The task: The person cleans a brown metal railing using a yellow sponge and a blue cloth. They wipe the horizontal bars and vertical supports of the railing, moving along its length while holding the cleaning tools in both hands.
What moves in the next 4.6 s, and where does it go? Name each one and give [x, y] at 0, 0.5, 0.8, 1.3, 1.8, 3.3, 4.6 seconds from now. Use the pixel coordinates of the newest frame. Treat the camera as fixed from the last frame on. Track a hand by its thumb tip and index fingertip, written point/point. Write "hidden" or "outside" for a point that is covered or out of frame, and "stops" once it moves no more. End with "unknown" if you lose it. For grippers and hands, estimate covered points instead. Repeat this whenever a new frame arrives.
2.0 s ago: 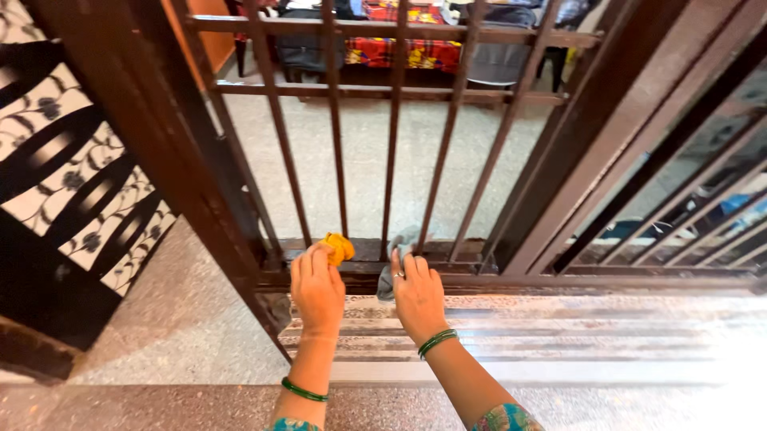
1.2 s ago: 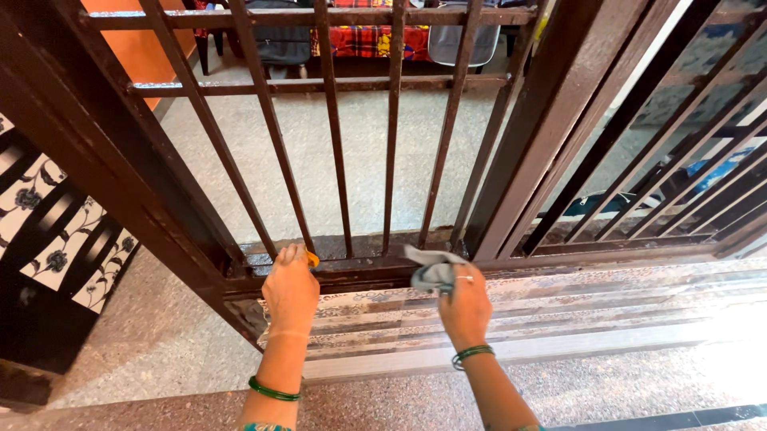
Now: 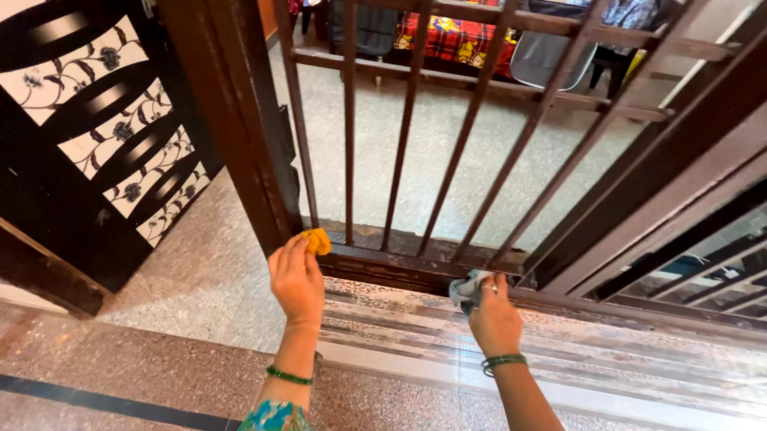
yellow sponge: [316, 242] [317, 250] [312, 248] [309, 234] [327, 230] [395, 235] [381, 234]
blue-grey cloth: [469, 290] [372, 274] [325, 262] [415, 274] [463, 273] [413, 267] [531, 213]
left hand: [308, 251]/[305, 236] [306, 259]/[307, 235] [304, 262]/[304, 235] [304, 246]/[298, 236] [321, 243]/[321, 231] [385, 249]/[389, 234] [374, 244]/[374, 250]
right hand: [480, 307]/[485, 278] [389, 280]/[389, 282] [337, 275]/[332, 252] [437, 295]/[433, 258] [482, 292]/[484, 263] [434, 280]/[430, 252] [521, 232]/[543, 197]

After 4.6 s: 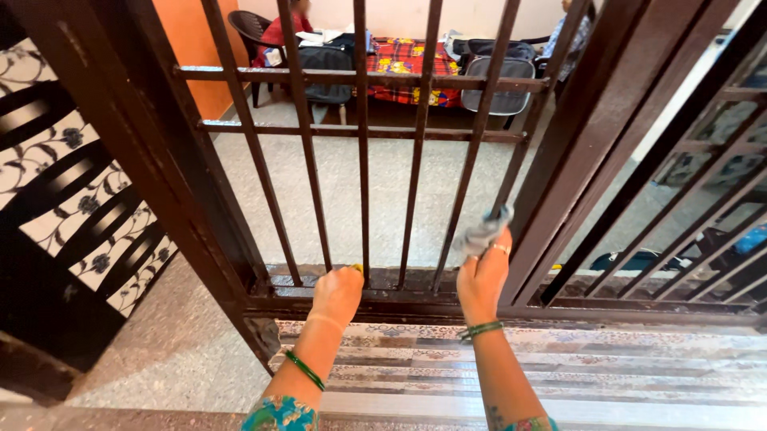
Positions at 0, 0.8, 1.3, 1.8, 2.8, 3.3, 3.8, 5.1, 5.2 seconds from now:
yellow sponge: [356, 269] [351, 268] [351, 247] [367, 221] [372, 276] [338, 221] [305, 237] [293, 282] [287, 285]
blue-grey cloth: [484, 232] [439, 296] [447, 236] [444, 275] [415, 299] [387, 227] [375, 281] [382, 309] [394, 319]
left hand: [351, 279]/[351, 285] [350, 287]/[352, 268] [350, 260]/[345, 255] [372, 230]/[366, 232] [374, 281]/[368, 282] [344, 225]/[332, 215] [312, 244]/[299, 238] [292, 263]/[281, 267] [292, 279]/[282, 285]
right hand: [478, 251]/[492, 217] [453, 317]/[459, 284] [445, 253]/[470, 219] [449, 290]/[459, 262] [428, 310]/[419, 283] [403, 231]/[393, 204] [395, 298]/[385, 268] [402, 324]/[390, 306] [408, 335]/[402, 317]

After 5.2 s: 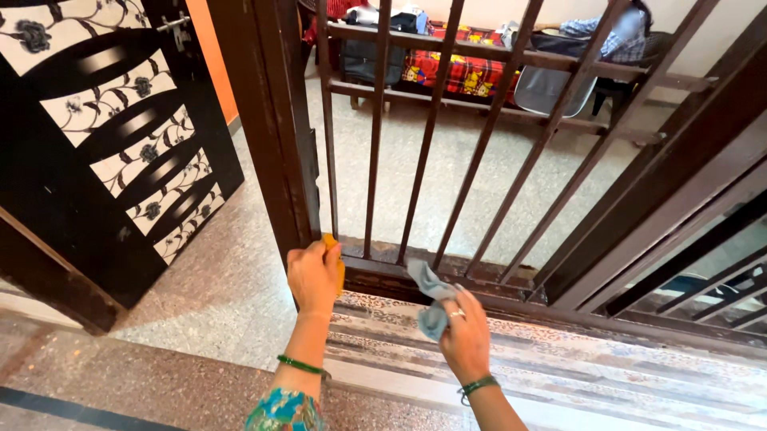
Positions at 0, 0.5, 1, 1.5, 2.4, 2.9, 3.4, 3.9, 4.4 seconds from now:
yellow sponge: [333, 251] [329, 263] [329, 268] [390, 265] [366, 275] [378, 271] [373, 269] [383, 273] [515, 319]
blue-grey cloth: [433, 299] [409, 278] [371, 266] [481, 293] [537, 313] [625, 269] [663, 264] [615, 282] [616, 301]
left hand: [339, 247]/[328, 251] [327, 269]/[323, 257] [328, 271]/[321, 264] [392, 278]/[395, 263] [392, 283]/[393, 278] [396, 282]/[392, 280] [393, 278]/[391, 275] [391, 279]/[397, 270] [514, 329]/[510, 308]
right hand: [445, 317]/[442, 299] [391, 282]/[402, 277] [380, 282]/[377, 276] [487, 316]/[482, 287] [542, 332]/[546, 310] [617, 283]/[657, 241] [667, 297]/[709, 260] [609, 294]/[628, 275] [630, 320]/[633, 299]

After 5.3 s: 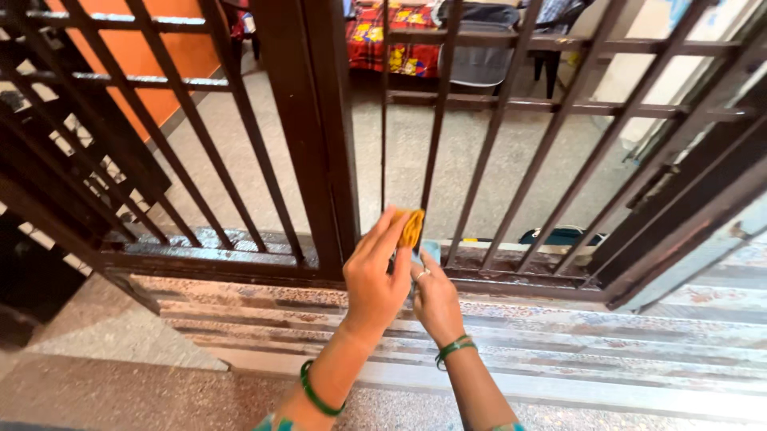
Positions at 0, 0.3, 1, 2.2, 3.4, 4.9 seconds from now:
yellow sponge: [411, 229] [431, 214] [420, 268] hidden [447, 270] [444, 271]
blue-grey cloth: [428, 255] [461, 258] [439, 254] [480, 261] [522, 272] [655, 202]
left hand: [402, 246]/[402, 215] [427, 226]/[434, 202] [411, 276]/[420, 273] [439, 264]/[435, 255] [438, 265]/[439, 266] [432, 267]/[434, 269]
right hand: [423, 289]/[407, 260] [473, 282]/[485, 249] [456, 271]/[444, 245] [495, 290]/[485, 264] [535, 294]/[531, 272] [650, 224]/[660, 201]

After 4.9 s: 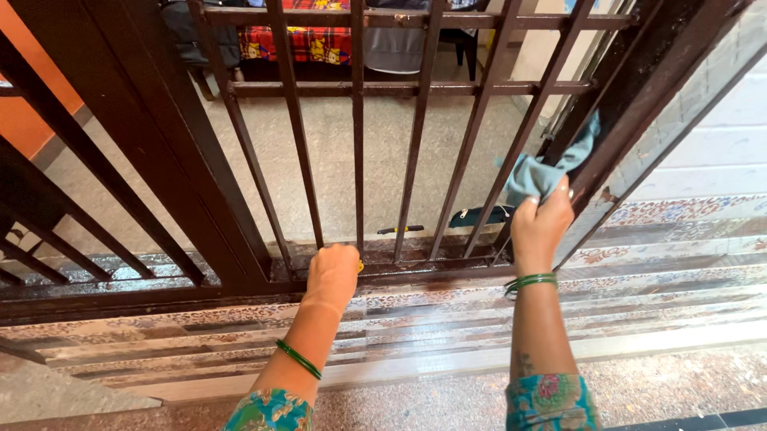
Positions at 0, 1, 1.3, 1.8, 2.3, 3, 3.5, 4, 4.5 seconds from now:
yellow sponge: [358, 266] [361, 265] [361, 264] hidden hidden [303, 240] [323, 258] [328, 267] [348, 257]
blue-grey cloth: [539, 175] [482, 244] [473, 265] [377, 275] [298, 280] [354, 242] [343, 245] [401, 232] [384, 242]
left hand: [345, 264]/[349, 265] [347, 262]/[350, 265] [349, 261]/[352, 263] [352, 263]/[353, 265] [337, 277]/[338, 255] [302, 249]/[298, 223] [312, 268]/[324, 247] [322, 270]/[329, 257] [334, 271]/[340, 245]
right hand: [537, 197]/[544, 173] [482, 269]/[488, 237] [473, 290]/[481, 264] [377, 282]/[383, 276] [299, 301]/[296, 276] [359, 267]/[353, 237] [352, 268]/[340, 237] [410, 255]/[398, 224] [391, 267]/[380, 231]

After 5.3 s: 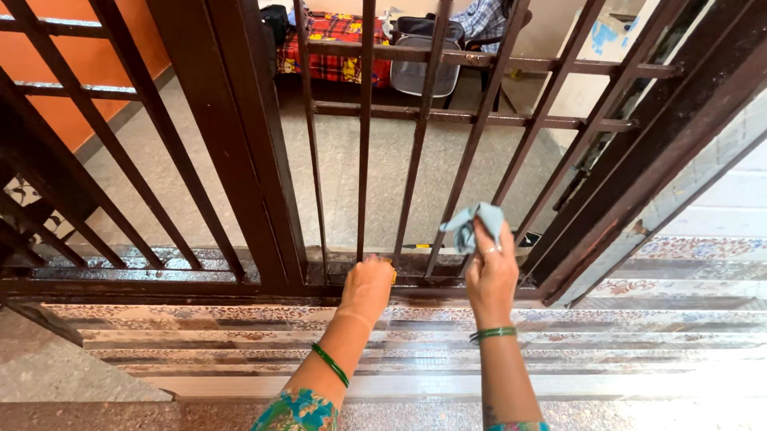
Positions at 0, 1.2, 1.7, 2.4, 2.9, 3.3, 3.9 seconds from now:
blue-grey cloth: [473, 226] [501, 250] [588, 231] [514, 270] [505, 291] [523, 249] [492, 275]
right hand: [483, 250]/[473, 217] [493, 271]/[516, 244] [574, 267]/[611, 226] [517, 287]/[516, 269] [496, 312]/[519, 284] [515, 279]/[537, 241] [491, 300]/[503, 276]

